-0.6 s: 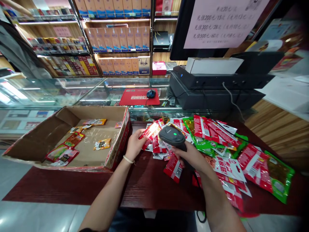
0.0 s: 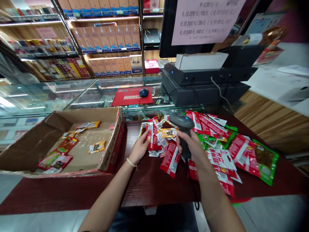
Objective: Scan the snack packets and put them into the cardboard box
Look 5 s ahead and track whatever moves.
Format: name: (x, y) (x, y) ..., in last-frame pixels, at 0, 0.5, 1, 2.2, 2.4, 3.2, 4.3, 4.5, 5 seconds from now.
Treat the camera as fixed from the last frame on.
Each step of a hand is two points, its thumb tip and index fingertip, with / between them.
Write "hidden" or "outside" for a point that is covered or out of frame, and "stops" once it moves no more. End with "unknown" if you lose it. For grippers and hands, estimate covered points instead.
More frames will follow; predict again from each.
black barcode scanner: (183, 130) (172, 130) (122, 139) (148, 129) (163, 131) (170, 132) (159, 137) (159, 137) (184, 128)
small orange and white snack packet: (97, 148) (97, 148) (97, 148) (102, 124) (126, 131) (142, 134) (136, 130) (136, 130) (146, 130)
left hand: (151, 139)/(149, 130) (145, 144)/(147, 134) (92, 138)/(95, 134) (100, 129)/(108, 118) (125, 136)/(131, 123) (143, 134)/(144, 129) (139, 132)/(139, 128) (140, 132)/(139, 128) (148, 131)/(146, 128)
right hand: (178, 131)/(179, 132) (166, 131)/(169, 136) (110, 136)/(117, 136) (141, 130)/(146, 137) (156, 129)/(158, 133) (166, 132)/(167, 135) (156, 144)/(160, 142) (156, 145)/(160, 145) (179, 128)/(181, 131)

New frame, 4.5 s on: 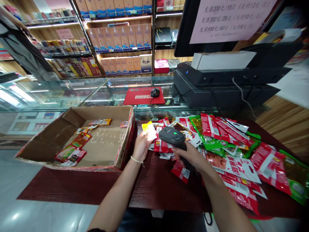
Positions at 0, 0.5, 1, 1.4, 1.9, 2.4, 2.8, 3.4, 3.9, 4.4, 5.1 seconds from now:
black barcode scanner: (174, 140) (203, 132) (206, 133) (182, 130) (127, 125) (124, 121) (130, 120) (159, 126) (189, 131) (180, 136) (186, 136)
small orange and white snack packet: (149, 131) (159, 131) (170, 133) (168, 133) hidden hidden hidden hidden hidden hidden hidden
small pink and white snack packet: (124, 124) (124, 124) (124, 124) (124, 124) (124, 124) (131, 125) (124, 127) (135, 112) (159, 124) (149, 126) (148, 126)
left hand: (153, 133)/(152, 128) (161, 132)/(159, 129) (168, 133)/(169, 125) (136, 129)/(140, 123) (104, 126)/(107, 121) (127, 128)/(126, 124) (126, 128)/(123, 126) (130, 113)/(133, 111) (161, 128)/(158, 126) (152, 129)/(147, 127) (150, 128)/(147, 128)
right hand: (171, 147)/(175, 148) (198, 132)/(199, 135) (201, 131)/(199, 134) (174, 130)/(177, 139) (121, 128)/(127, 128) (117, 124)/(125, 124) (123, 122)/(130, 123) (153, 127)/(158, 132) (184, 130)/(184, 131) (175, 140)/(179, 139) (181, 139)/(184, 139)

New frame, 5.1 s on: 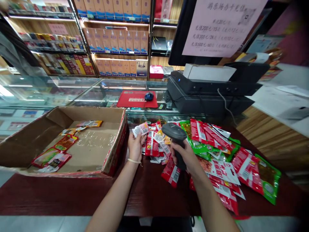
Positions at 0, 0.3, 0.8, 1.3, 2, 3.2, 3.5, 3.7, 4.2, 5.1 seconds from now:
black barcode scanner: (176, 140) (192, 134) (192, 136) (164, 133) (137, 133) (181, 136) (181, 137) (178, 137) (167, 142) (209, 134)
small pink and white snack packet: (141, 130) (158, 136) (162, 140) (162, 140) (162, 140) (162, 140) (162, 140) (162, 140) hidden hidden
small pink and white snack packet: hidden hidden hidden hidden (119, 127) (147, 135) (142, 132) (146, 136) (143, 133) (175, 143)
left hand: (142, 132)/(139, 132) (155, 137)/(154, 138) (153, 143)/(162, 136) (105, 122)/(108, 115) (121, 132)/(117, 127) (145, 132)/(148, 130) (137, 132)/(145, 128) (144, 137)/(146, 128) (141, 134)/(138, 130) (172, 143)/(172, 137)
right hand: (171, 143)/(174, 143) (187, 136)/(189, 140) (186, 136)/(187, 141) (156, 136)/(162, 139) (130, 134)/(138, 137) (178, 136)/(179, 138) (176, 138)/(177, 138) (175, 139)/(177, 140) (164, 149)/(166, 145) (205, 133)/(205, 136)

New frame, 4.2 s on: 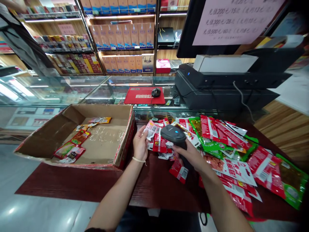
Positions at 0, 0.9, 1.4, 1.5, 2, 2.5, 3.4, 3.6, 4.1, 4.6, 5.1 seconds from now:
black barcode scanner: (175, 139) (222, 131) (215, 129) (212, 128) (151, 124) (118, 116) (124, 120) (138, 126) (184, 136) (177, 135) (171, 141)
small pink and white snack packet: (151, 130) (186, 140) (181, 156) stops
small pink snack packet with black label: (73, 155) (73, 155) (73, 155) (73, 155) (73, 155) (73, 155) (80, 133) (92, 121) (151, 124) (151, 129) (144, 131)
left hand: (148, 131)/(146, 126) (181, 140)/(181, 133) (180, 145)/(183, 138) (178, 144)/(181, 137) (99, 129)/(105, 124) (67, 130)/(70, 128) (82, 129)/(80, 132) (90, 122)/(89, 122) (151, 130)/(148, 128) (158, 134)/(160, 129) (150, 134)/(148, 130)
right hand: (172, 145)/(175, 141) (218, 130)/(217, 133) (211, 129)/(209, 130) (207, 128)/(205, 130) (143, 126)/(149, 132) (111, 122)/(120, 127) (117, 125)/(122, 126) (131, 129)/(134, 130) (177, 143)/(179, 145) (171, 140)/(176, 137) (168, 148)/(169, 141)

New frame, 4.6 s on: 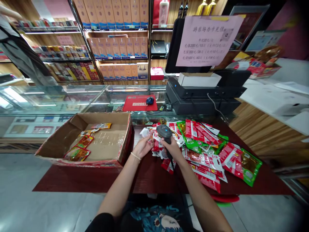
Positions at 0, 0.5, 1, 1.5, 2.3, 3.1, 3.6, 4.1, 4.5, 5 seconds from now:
black barcode scanner: (165, 136) (162, 141) (158, 143) (187, 138) (187, 129) (115, 112) (105, 121) (104, 122) (113, 119) (156, 123)
small pink snack packet with black label: (146, 133) (141, 134) (141, 134) (166, 132) (173, 135) stops
red, orange and green snack packets: (84, 142) (84, 142) (84, 142) (84, 142) (84, 142) (84, 142) (88, 140) (91, 140) (86, 126) (134, 121)
left hand: (151, 136)/(153, 132) (146, 137)/(144, 134) (144, 137)/(143, 135) (165, 133)/(164, 133) (169, 130)/(170, 124) (78, 128)/(80, 126) (87, 146)/(85, 141) (89, 140)/(89, 137) (78, 123)/(77, 121) (131, 122)/(131, 117)
right hand: (161, 140)/(165, 138) (159, 147)/(160, 142) (156, 148)/(157, 143) (184, 140)/(186, 140) (181, 131)/(185, 133) (111, 116)/(117, 117) (101, 125)/(106, 125) (101, 127)/(106, 127) (110, 125)/(116, 125) (151, 129)/(156, 127)

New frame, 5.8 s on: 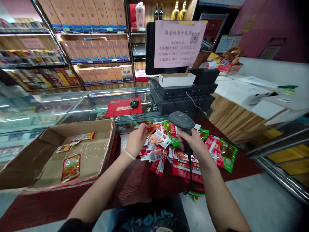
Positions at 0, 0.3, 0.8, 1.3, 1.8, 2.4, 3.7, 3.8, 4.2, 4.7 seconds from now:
black barcode scanner: (183, 126) (188, 130) (168, 126) (115, 125) (76, 133) (79, 135) (145, 139) (150, 138) (165, 134) (158, 133)
red, orange and green snack packets: (151, 130) (161, 139) (155, 137) stops
red-edged green and orange snack packet: (71, 168) (71, 168) (71, 168) (71, 168) (71, 168) (70, 170) (109, 126) (114, 125) (136, 132) (131, 141)
left hand: (145, 132)/(147, 128) (156, 143)/(161, 139) (143, 135)/(145, 130) (52, 141)/(55, 136) (53, 154)/(55, 151) (69, 173)/(76, 158) (106, 128)/(107, 126) (111, 128)/(113, 124) (132, 139)/(134, 131) (138, 151)/(140, 142)
right hand: (177, 131)/(181, 133) (182, 134)/(187, 137) (162, 131)/(167, 133) (108, 131)/(113, 131) (68, 141)/(77, 139) (71, 142)/(79, 141) (138, 146)/(144, 146) (144, 145)/(149, 145) (160, 140)/(165, 142) (153, 138)/(158, 140)

